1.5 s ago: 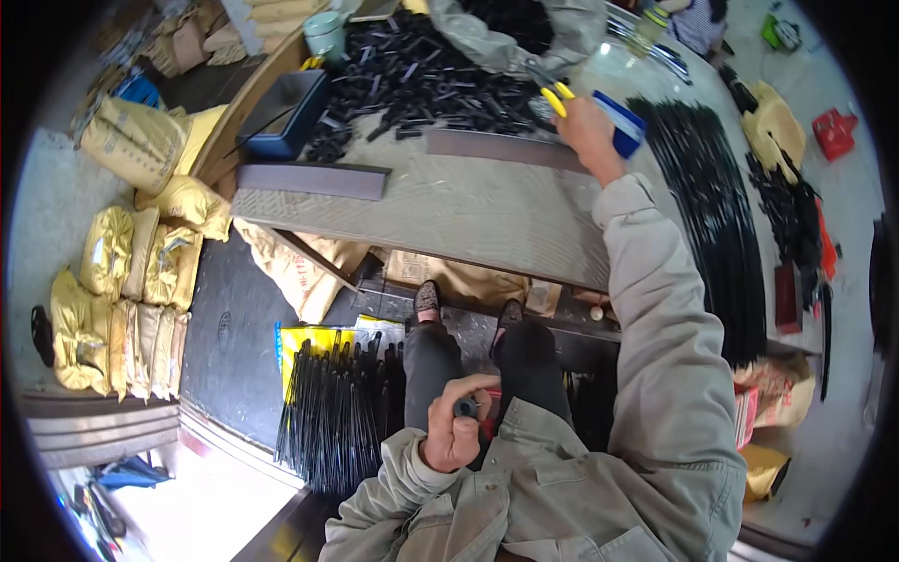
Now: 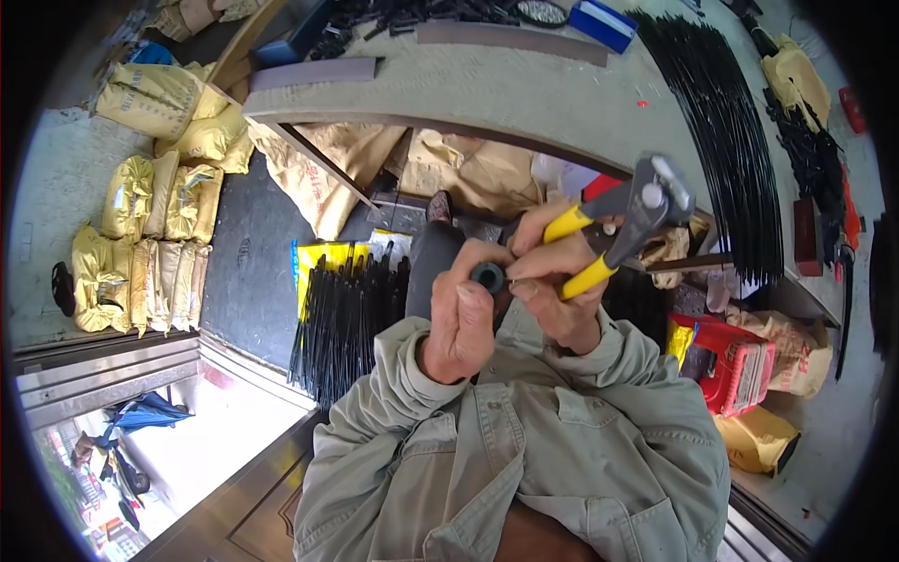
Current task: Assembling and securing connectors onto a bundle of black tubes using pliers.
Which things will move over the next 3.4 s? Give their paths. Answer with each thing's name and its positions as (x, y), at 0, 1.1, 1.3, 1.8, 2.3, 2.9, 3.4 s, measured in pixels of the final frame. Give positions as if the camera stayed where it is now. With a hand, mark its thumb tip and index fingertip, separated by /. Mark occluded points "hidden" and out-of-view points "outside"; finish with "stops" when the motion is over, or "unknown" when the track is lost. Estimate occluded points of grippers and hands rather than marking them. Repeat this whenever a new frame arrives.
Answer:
yellow-handled pliers: (621, 225) (598, 228) (561, 205) (516, 254) (523, 249) (541, 287) (582, 123)
bundle of black tubes with round connector: (487, 278) (455, 289) (435, 264) (438, 271) (443, 273) (444, 291) (279, 306)
left hand: (466, 283)/(505, 258) (437, 297)/(474, 261) (415, 269)/(456, 242) (415, 276)/(461, 244) (432, 284)/(471, 239) (425, 303)/(480, 269) (145, 379)/(148, 349)
right hand: (511, 289)/(517, 270) (469, 283)/(478, 268) (462, 263)/(467, 250) (567, 252)/(557, 231) (592, 246)/(578, 224) (605, 319)/(582, 303) (589, 153)/(598, 131)

